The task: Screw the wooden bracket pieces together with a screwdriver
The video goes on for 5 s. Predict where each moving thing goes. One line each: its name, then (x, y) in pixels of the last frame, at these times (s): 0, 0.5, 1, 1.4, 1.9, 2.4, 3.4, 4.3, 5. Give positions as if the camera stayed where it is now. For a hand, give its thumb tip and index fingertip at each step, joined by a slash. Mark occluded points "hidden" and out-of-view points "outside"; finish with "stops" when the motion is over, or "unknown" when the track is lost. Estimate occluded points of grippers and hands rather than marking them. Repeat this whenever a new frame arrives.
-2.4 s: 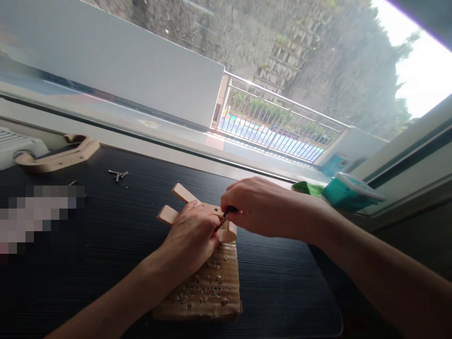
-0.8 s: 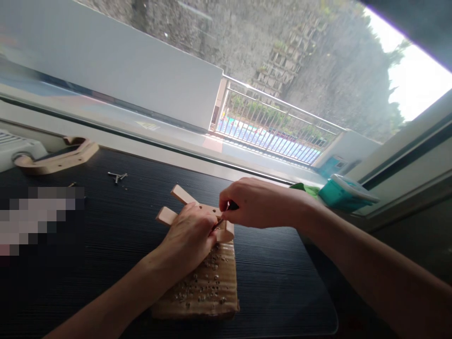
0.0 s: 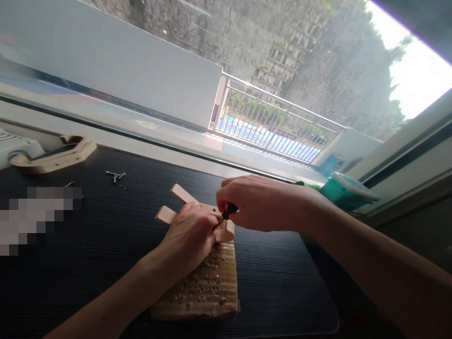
small black-handled screwdriver: (227, 213) (226, 208) (225, 210) (224, 212) (223, 210) (223, 211) (222, 211) (218, 209) (218, 211)
right hand: (234, 217)/(223, 216) (225, 214)/(227, 216) (231, 212)/(226, 217) (228, 215)/(227, 218) (227, 214)/(228, 218) (230, 211)/(229, 219) (233, 208)/(224, 212) (223, 204)/(226, 214) (222, 206)/(224, 214)

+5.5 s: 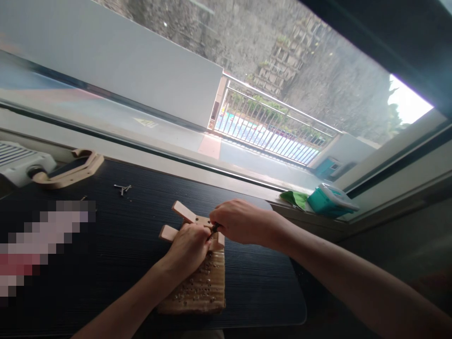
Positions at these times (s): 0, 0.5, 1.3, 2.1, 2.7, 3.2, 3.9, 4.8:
right hand: (222, 227)/(221, 232) (218, 228)/(220, 232) (220, 234)/(217, 234) (218, 232)/(216, 231) (222, 234)/(223, 240) (222, 233)/(220, 239) (220, 233)/(218, 237) (218, 235)/(218, 237)

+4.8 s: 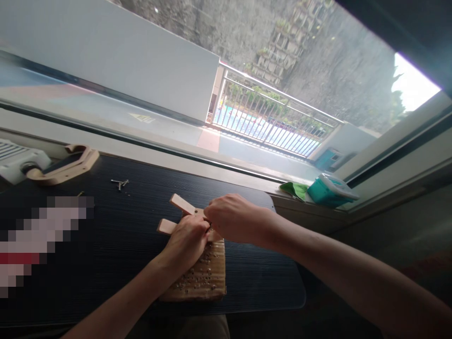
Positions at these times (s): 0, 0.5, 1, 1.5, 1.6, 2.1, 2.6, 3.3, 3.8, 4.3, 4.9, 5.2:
left hand: (205, 231)/(210, 236) (206, 231)/(210, 238) (205, 232)/(210, 237) (205, 233)/(210, 238) (205, 233)/(210, 237) (206, 230)/(210, 238) (206, 231)/(209, 237) (206, 231)/(211, 235) (204, 232)/(209, 235) (203, 231)/(209, 233) (187, 232)/(196, 223) (194, 238)/(199, 239)

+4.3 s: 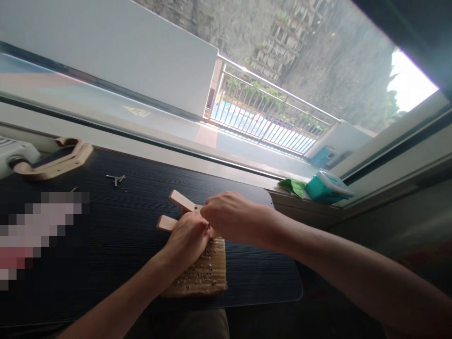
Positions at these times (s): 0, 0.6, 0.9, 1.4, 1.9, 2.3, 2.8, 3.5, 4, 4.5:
small black-handled screwdriver: (210, 224) (215, 219) (210, 220) (207, 221) (212, 219) (213, 219) (214, 217) (211, 221) (213, 217) (213, 216)
left hand: (204, 228)/(209, 229) (188, 228)/(196, 220) (195, 234)/(200, 236) (195, 231)/(201, 234) (203, 229)/(206, 232) (207, 229)/(208, 235) stops
right hand: (215, 222)/(213, 227) (215, 215)/(219, 220) (211, 217)/(216, 223) (210, 218)/(212, 224) (220, 219)/(213, 220) (218, 223)/(216, 223) (222, 215)/(220, 220) (217, 216)/(218, 220) (215, 218)/(215, 216) (213, 214)/(216, 215)

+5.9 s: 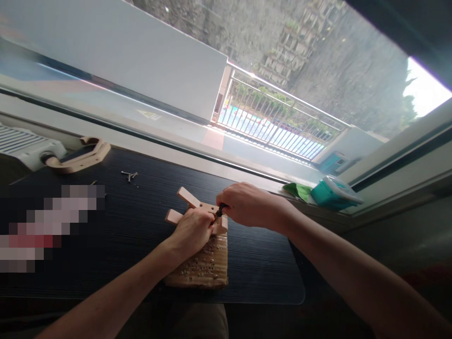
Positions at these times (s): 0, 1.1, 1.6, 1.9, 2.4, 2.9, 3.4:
left hand: (212, 224)/(210, 233) (211, 224)/(211, 233) (211, 223)/(211, 232) (211, 223)/(213, 230) (212, 223)/(213, 230) (207, 225)/(215, 219) (187, 226)/(180, 205)
right hand: (227, 208)/(226, 213) (228, 212)/(225, 216) (222, 212)/(226, 216) (227, 214)/(225, 218) (220, 212)/(223, 215) (226, 216)/(223, 221) (228, 215)/(220, 220)

